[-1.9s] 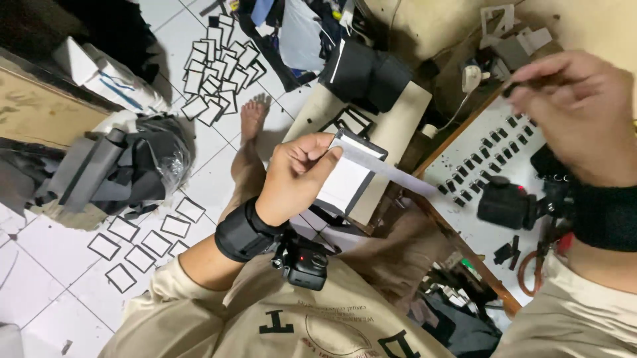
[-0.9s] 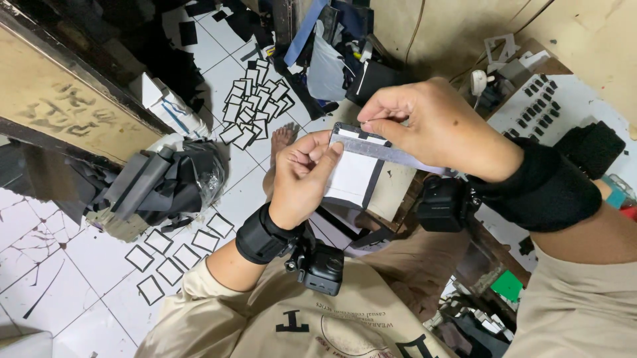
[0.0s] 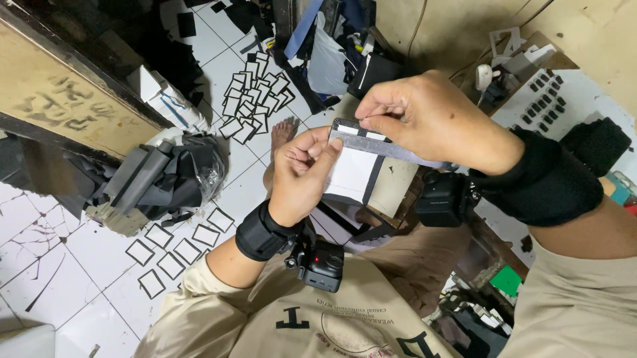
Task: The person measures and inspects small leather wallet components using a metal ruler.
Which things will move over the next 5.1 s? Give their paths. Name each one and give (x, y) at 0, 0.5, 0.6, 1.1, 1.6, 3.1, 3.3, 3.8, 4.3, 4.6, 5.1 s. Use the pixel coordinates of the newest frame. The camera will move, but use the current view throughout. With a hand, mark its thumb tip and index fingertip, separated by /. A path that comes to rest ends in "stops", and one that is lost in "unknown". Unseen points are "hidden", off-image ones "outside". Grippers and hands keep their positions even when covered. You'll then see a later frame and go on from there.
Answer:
metal ruler: (388, 151) (385, 150) (386, 150) (386, 149) (386, 149) (385, 149) (386, 150) (385, 142) (393, 152) (452, 157) (436, 177)
black leather card holder with white backing: (352, 165) (351, 164) (351, 164) (351, 164) (351, 165) (352, 164) (352, 164) (351, 156) (373, 140) (382, 148) (374, 162)
small black tab with metal ring: (362, 129) (361, 129) (361, 129) (362, 129) (363, 129) (363, 130) (362, 130) (358, 118) (388, 102) (390, 108) (383, 124)
left hand: (338, 143)/(346, 133) (336, 144)/(344, 132) (336, 144)/(343, 132) (336, 143)/(343, 133) (338, 143)/(345, 132) (338, 145)/(345, 134) (338, 144)/(345, 133) (333, 138)/(339, 123) (358, 147)/(374, 128) (360, 137)/(359, 110) (378, 142)/(383, 127)
right hand: (369, 123)/(364, 115) (368, 122)/(361, 116) (367, 123)/(361, 114) (369, 120)/(361, 113) (369, 122)/(361, 115) (371, 120)/(362, 118) (370, 123)/(361, 111) (398, 156)/(399, 138) (367, 156)/(376, 139) (407, 146)/(401, 144) (397, 160)/(393, 158)

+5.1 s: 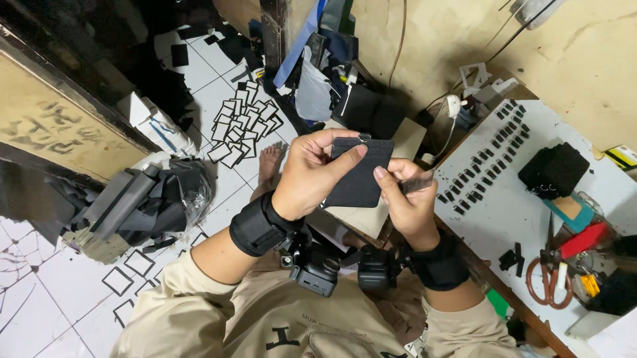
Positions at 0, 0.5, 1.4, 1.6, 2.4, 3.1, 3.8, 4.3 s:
black leather card holder with white backing: (358, 172) (355, 176) (354, 178) (354, 178) (353, 176) (354, 177) (373, 183) (523, 168)
small black tab with metal ring: (364, 137) (362, 135) (362, 138) (362, 138) (359, 138) (360, 136) (377, 146) hidden
left hand: (361, 153)/(364, 139) (352, 136)/(358, 145) (359, 152)/(364, 147) (359, 153)/(364, 147) (357, 151)/(362, 149) (359, 152)/(365, 150) (374, 157)/(378, 155) (413, 178)/(414, 152)
right hand: (379, 170)/(375, 169) (376, 173)/(375, 177) (373, 175)/(370, 176) (373, 175)/(369, 176) (371, 174)/(368, 174) (374, 173)/(371, 173) (386, 183)/(384, 185) (519, 178)/(527, 190)

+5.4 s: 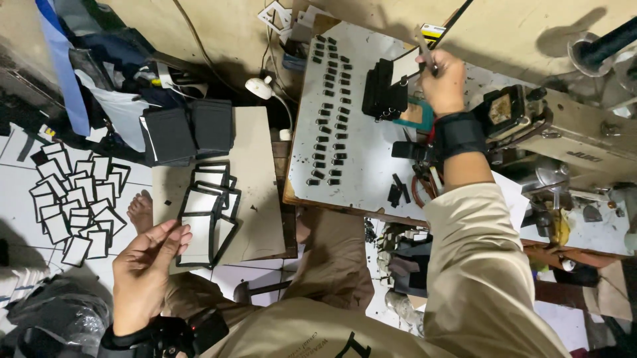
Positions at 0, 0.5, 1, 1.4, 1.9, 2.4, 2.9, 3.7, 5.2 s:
metal ruler: (426, 54) (428, 60) (392, 95) (350, 137) (237, 246) (236, 252) stops
black leather card holder with white backing: (405, 68) (396, 80) (381, 94) stops
black leather card holder with white backing: (197, 239) (197, 239) (174, 241) (176, 234) (209, 264) (211, 271) stops
left hand: (174, 236)/(175, 222) (166, 242)/(166, 230) (182, 234)/(157, 224) (178, 224)/(157, 217) (184, 265)/(186, 246) (184, 274)/(189, 251) stops
right hand: (424, 67)/(419, 63) (416, 85)/(415, 80) unknown

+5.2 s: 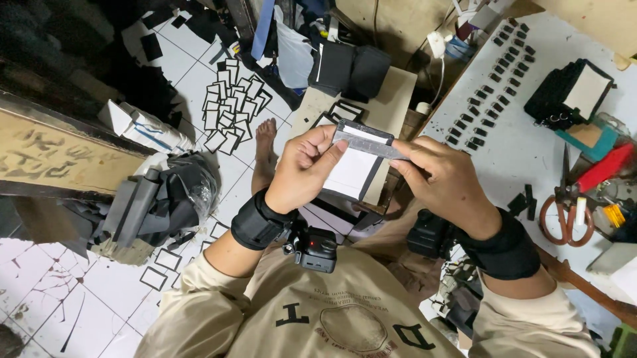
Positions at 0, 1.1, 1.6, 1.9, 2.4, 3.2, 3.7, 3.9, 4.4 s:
metal ruler: (386, 151) (344, 144) (339, 139) (343, 137) (350, 120) (353, 118) (354, 120) (353, 119) (344, 112)
black leather card holder with white backing: (355, 162) (315, 158) (313, 153) (315, 150) (320, 136) (326, 141) (326, 141) (326, 141) (320, 136)
small black tab with metal ring: hidden hidden hidden (510, 20) (523, 5) (326, 103) (324, 106) (323, 106) (352, 76)
left hand: (344, 146)/(355, 134) (306, 142)/(311, 139) (303, 139)/(309, 134) (307, 136)/(313, 130) (308, 122)/(314, 117) (309, 124)/(318, 114) (310, 125)/(318, 116) (309, 126)/(317, 115) (301, 123)/(308, 112)
right hand: (394, 163)/(396, 143) (511, 40)/(507, 35) (504, 42)/(498, 38) (502, 53)/(495, 49) (530, 5)/(537, 2) (334, 99)/(327, 92) (331, 100)/(323, 95) (331, 100)/(323, 95) (355, 74)/(352, 66)

